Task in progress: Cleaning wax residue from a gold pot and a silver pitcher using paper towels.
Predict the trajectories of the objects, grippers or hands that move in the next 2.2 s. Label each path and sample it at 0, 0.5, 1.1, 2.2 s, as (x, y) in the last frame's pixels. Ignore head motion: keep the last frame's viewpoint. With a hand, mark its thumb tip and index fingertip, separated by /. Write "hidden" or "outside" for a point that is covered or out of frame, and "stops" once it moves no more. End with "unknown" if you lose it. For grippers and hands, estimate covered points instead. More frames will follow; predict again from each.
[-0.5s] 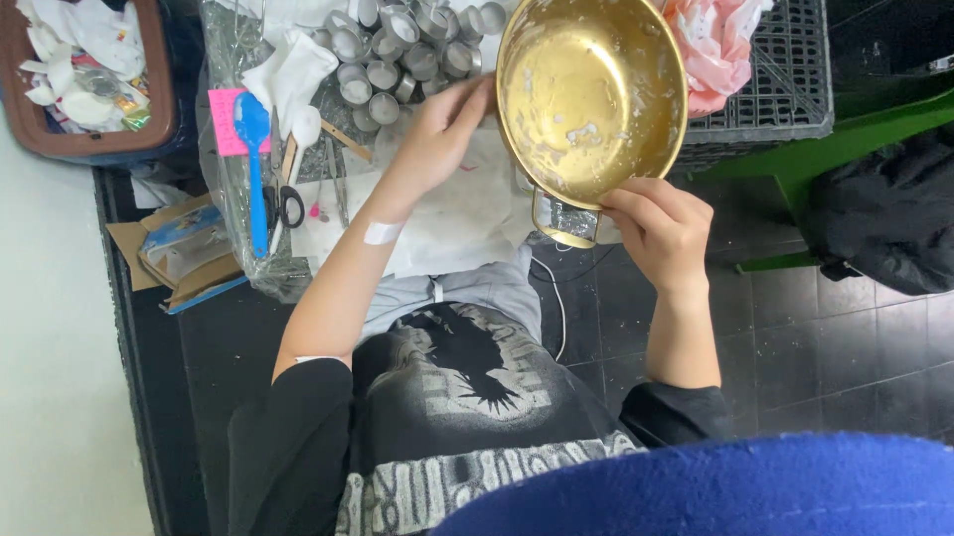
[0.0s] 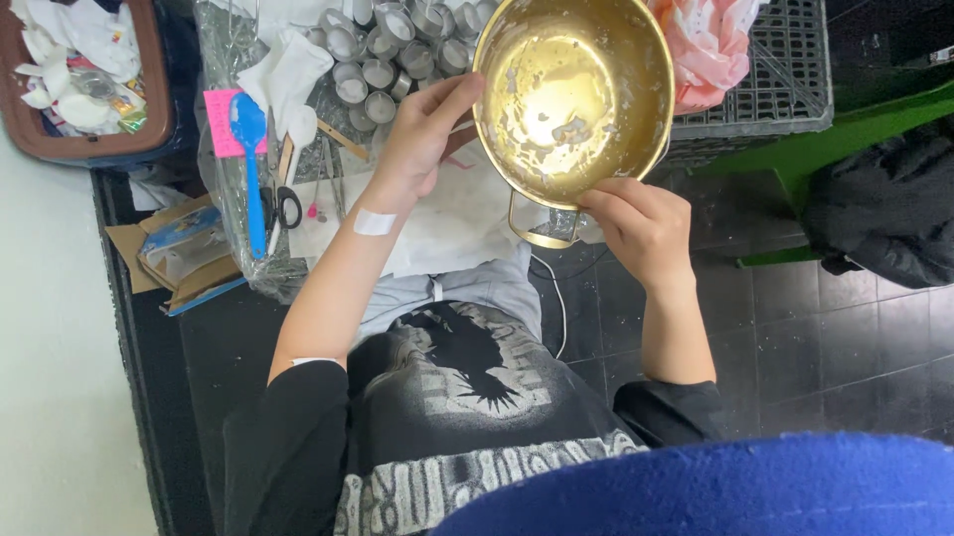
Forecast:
gold pot with handles: (574, 98) (563, 104) (574, 101) (762, 58)
left hand: (473, 83)/(490, 82) (466, 85)/(469, 84) (421, 70)/(429, 75) (541, 79)/(544, 26)
right hand: (588, 203)/(586, 195) (583, 206)/(582, 199) (596, 202)/(595, 192) (805, 99)/(842, 82)

